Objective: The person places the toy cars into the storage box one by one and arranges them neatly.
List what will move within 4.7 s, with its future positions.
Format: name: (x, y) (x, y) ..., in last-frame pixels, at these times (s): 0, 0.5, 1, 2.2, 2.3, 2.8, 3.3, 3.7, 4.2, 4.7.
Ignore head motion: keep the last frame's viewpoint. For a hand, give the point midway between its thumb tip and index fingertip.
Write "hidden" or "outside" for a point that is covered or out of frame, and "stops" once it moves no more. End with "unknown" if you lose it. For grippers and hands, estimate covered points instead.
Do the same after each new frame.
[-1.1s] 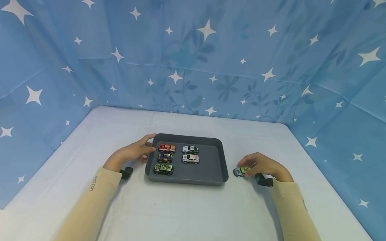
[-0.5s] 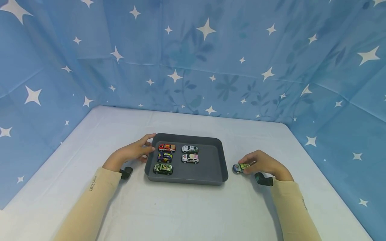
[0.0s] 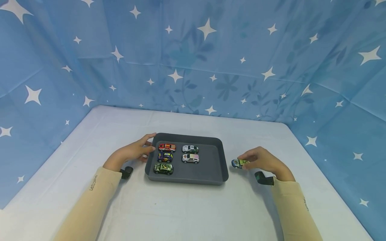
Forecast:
green and blue toy car: (240, 163) (234, 160) (225, 159) (206, 162) (204, 162) (197, 162) (193, 165) (189, 168) stops
right hand: (244, 165) (237, 162) (228, 160) (207, 163) (205, 164) (199, 164) (195, 167) (192, 169) (191, 171) (191, 161)

